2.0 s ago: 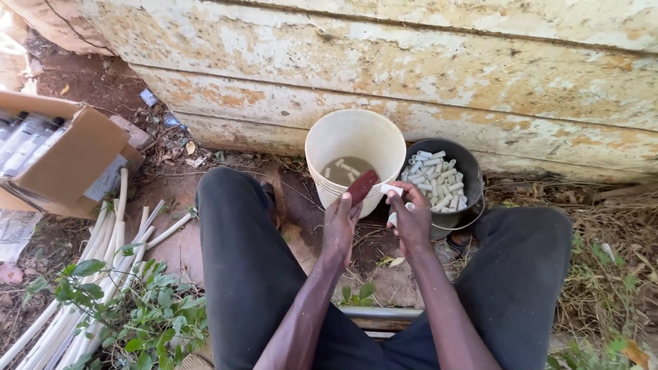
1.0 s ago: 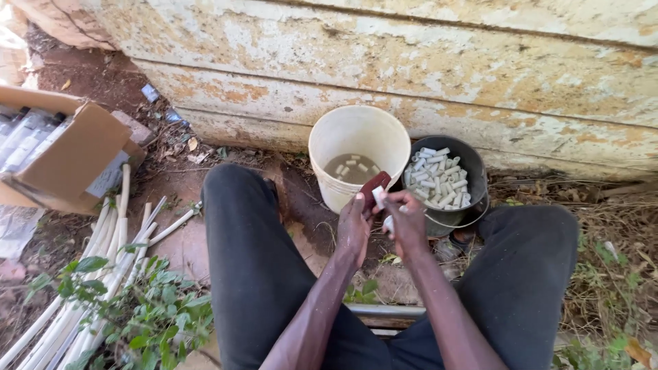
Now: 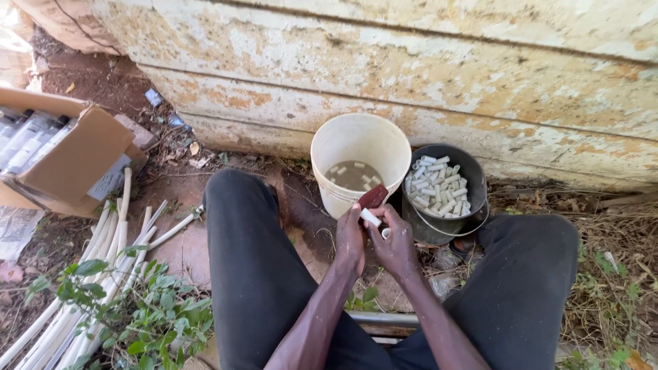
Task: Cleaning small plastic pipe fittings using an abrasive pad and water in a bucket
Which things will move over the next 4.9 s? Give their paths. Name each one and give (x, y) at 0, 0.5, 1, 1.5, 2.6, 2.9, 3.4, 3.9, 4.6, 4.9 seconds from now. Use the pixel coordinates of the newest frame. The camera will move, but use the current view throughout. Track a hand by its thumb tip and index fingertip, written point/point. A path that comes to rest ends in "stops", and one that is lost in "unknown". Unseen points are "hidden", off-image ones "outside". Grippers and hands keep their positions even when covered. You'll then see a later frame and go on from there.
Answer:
dark red abrasive pad: (372, 197) (371, 197) (372, 197) (369, 196) (370, 192) (369, 192) (374, 197) (366, 196) (368, 200) (357, 195)
short white plastic pipe fitting: (371, 218) (386, 205) (379, 208) (380, 204) (376, 214) (381, 206) (382, 206) (410, 194) (371, 215) (373, 200)
short white plastic pipe fitting: (386, 233) (400, 221) (397, 226) (392, 225) (387, 237) (393, 235) (395, 220) (413, 224) (383, 228) (386, 210)
left hand: (355, 205)/(363, 199) (360, 204)/(368, 199) (358, 205)/(366, 199) (357, 204)/(366, 199) (354, 201)/(364, 195) (355, 201)/(364, 194) (360, 206)/(368, 198) (350, 202)/(358, 197) (353, 210)/(363, 206) (343, 193)/(353, 194)
right hand: (372, 215)/(371, 209) (385, 208)/(387, 201) (380, 212)/(382, 204) (384, 206)/(384, 202) (389, 206)/(380, 205) (387, 207)/(385, 201) (379, 208)/(383, 200) (423, 190)/(404, 198) (365, 221)/(369, 216) (371, 202)/(373, 197)

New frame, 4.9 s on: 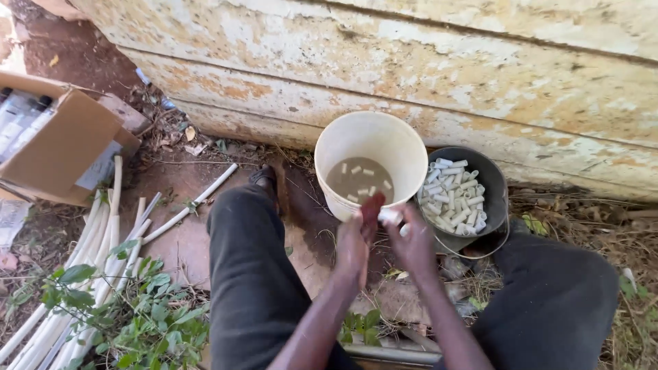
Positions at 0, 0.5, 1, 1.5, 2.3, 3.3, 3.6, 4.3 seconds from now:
dark red abrasive pad: (371, 211) (360, 144) (342, 126) (352, 163) (377, 172) (366, 144) (366, 139) (392, 127)
short white plastic pipe fitting: (390, 217) (380, 192) (372, 169) (364, 149) (393, 150) (402, 145) (402, 135) (405, 127)
short white plastic pipe fitting: (404, 230) (397, 206) (390, 185) (384, 165) (412, 153) (412, 150) (416, 138) (418, 132)
left hand: (356, 209)/(366, 207) (359, 132)/(365, 150) (332, 125)/(348, 125) (347, 156)/(355, 170) (378, 180)/(382, 181) (359, 138)/(362, 145) (356, 138)/(359, 145) (374, 127)/(389, 132)
right hand: (387, 220)/(389, 214) (369, 181)/(371, 177) (372, 203)/(374, 201) (366, 141)/(361, 160) (394, 152)/(390, 151) (415, 138)/(402, 133) (408, 141)/(402, 131) (399, 129)/(393, 125)

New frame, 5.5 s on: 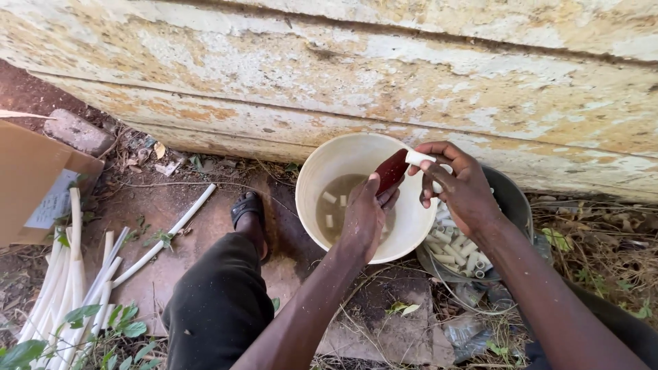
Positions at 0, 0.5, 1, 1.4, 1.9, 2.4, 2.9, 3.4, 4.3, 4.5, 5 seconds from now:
short white plastic pipe fitting: (419, 159) (409, 165) (402, 168) (411, 163) (397, 183) (396, 189) (412, 161) (415, 160) (426, 156) (424, 163) (412, 166)
short white plastic pipe fitting: (441, 178) (423, 178) (417, 180) (436, 176) (420, 191) (415, 197) (436, 182) (441, 175) (453, 167) (443, 183) (437, 173)
left hand: (373, 174)/(382, 173) (373, 171)/(388, 164) (366, 168)/(383, 163) (378, 165)/(390, 154) (377, 177)/(392, 166) (374, 179)/(386, 170) (368, 168)/(375, 165) (381, 174)/(386, 168) (376, 170)/(384, 162) (376, 168)/(382, 165) (382, 175)/(391, 169)
right hand: (422, 160)/(416, 149) (400, 179)/(406, 169) (399, 180)/(402, 172) (414, 168)/(408, 151) (402, 180)/(400, 172) (397, 186)/(391, 179) (420, 172)/(412, 154) (418, 165)/(414, 149) (429, 156)/(424, 154) (437, 156)/(420, 152) (410, 169)/(408, 159)

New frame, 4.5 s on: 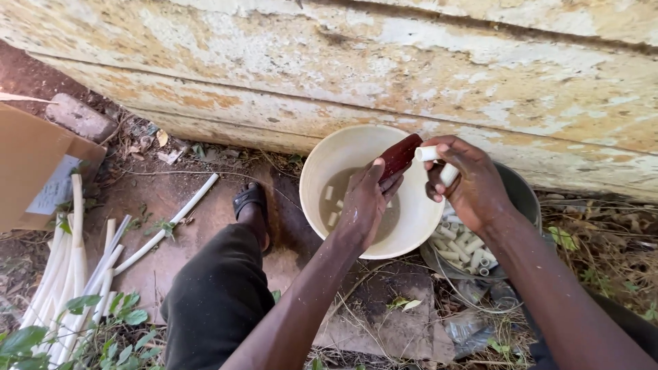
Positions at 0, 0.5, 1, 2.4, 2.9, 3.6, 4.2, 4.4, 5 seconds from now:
short white plastic pipe fitting: (429, 153) (417, 157) (404, 171) (407, 170) (403, 176) (423, 152) (421, 152) (417, 155) (424, 147)
short white plastic pipe fitting: (448, 175) (443, 164) (421, 183) (426, 185) (420, 191) (452, 166) (438, 167) (435, 169) (446, 161)
left hand: (380, 158)/(386, 155) (386, 166)/(395, 159) (380, 166)/(398, 162) (386, 162)/(403, 159) (384, 166)/(400, 162) (390, 168)/(399, 160) (389, 173)/(403, 165) (390, 172)/(406, 166) (389, 169)/(400, 162)
right hand: (443, 147)/(426, 143) (414, 159)/(413, 149) (402, 171)/(401, 163) (406, 169)/(403, 165) (402, 173)/(398, 166) (421, 155)/(420, 143) (412, 155)/(414, 150) (410, 158)/(413, 151) (422, 147)/(422, 142)

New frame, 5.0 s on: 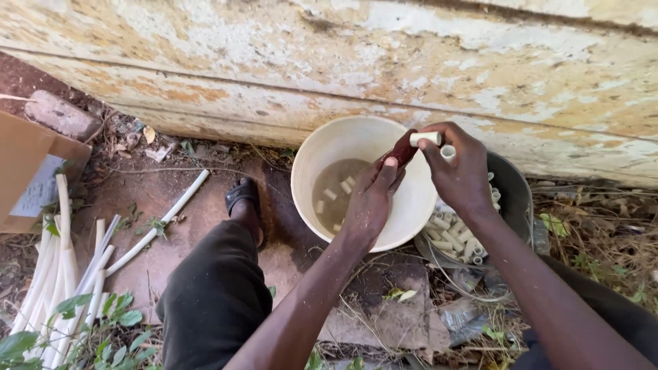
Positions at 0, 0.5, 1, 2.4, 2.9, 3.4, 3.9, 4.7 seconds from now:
short white plastic pipe fitting: (425, 140) (431, 143) (416, 147) (428, 143) (400, 164) (421, 141) stops
short white plastic pipe fitting: (447, 153) (458, 157) (432, 166) (455, 161) (425, 180) (451, 157) (439, 163) (454, 156)
left hand: (389, 163)/(400, 156) (388, 164)/(404, 162) (386, 159)/(402, 153) (373, 156)/(383, 149) (377, 156)/(391, 144) (377, 155)/(392, 143) (381, 154)/(396, 143) (375, 154)/(386, 150)
right hand: (423, 140)/(422, 134) (429, 147)/(421, 138) (408, 156)/(411, 154) (428, 148)/(431, 139) (402, 163)/(404, 152) (428, 141)/(421, 129) (411, 155)/(407, 137) (427, 141)/(423, 129)

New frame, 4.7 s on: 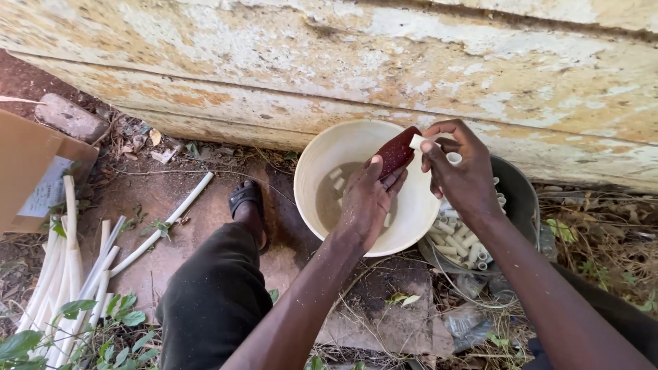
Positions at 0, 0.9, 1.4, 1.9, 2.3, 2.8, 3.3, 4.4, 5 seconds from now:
dark red abrasive pad: (396, 152) (369, 152) (341, 154) (331, 155) (361, 193) (373, 196) (377, 167) (359, 166) (362, 167)
short white plastic pipe fitting: (421, 143) (403, 149) (378, 165) (363, 174) (365, 184) (378, 182) (411, 145) (459, 176) hidden
short white plastic pipe fitting: (453, 158) (430, 148) (396, 169) (375, 182) (384, 186) (397, 192) (433, 159) (474, 173) (449, 132)
left hand: (374, 157)/(385, 153) (349, 158)/(356, 156) (325, 151)/(329, 161) (317, 163)/(330, 169) (350, 176)/(361, 181) (363, 171)/(379, 170) (360, 163)/(362, 168) (343, 162)/(345, 166) (344, 160)/(347, 164)
right hand: (426, 143)/(422, 131) (409, 141)/(401, 142) (370, 202)/(370, 191) (363, 170)/(360, 175) (369, 187)/(364, 176) (383, 180)/(378, 171) (413, 154)/(407, 138) (457, 177)/(464, 173) (455, 138)/(445, 121)

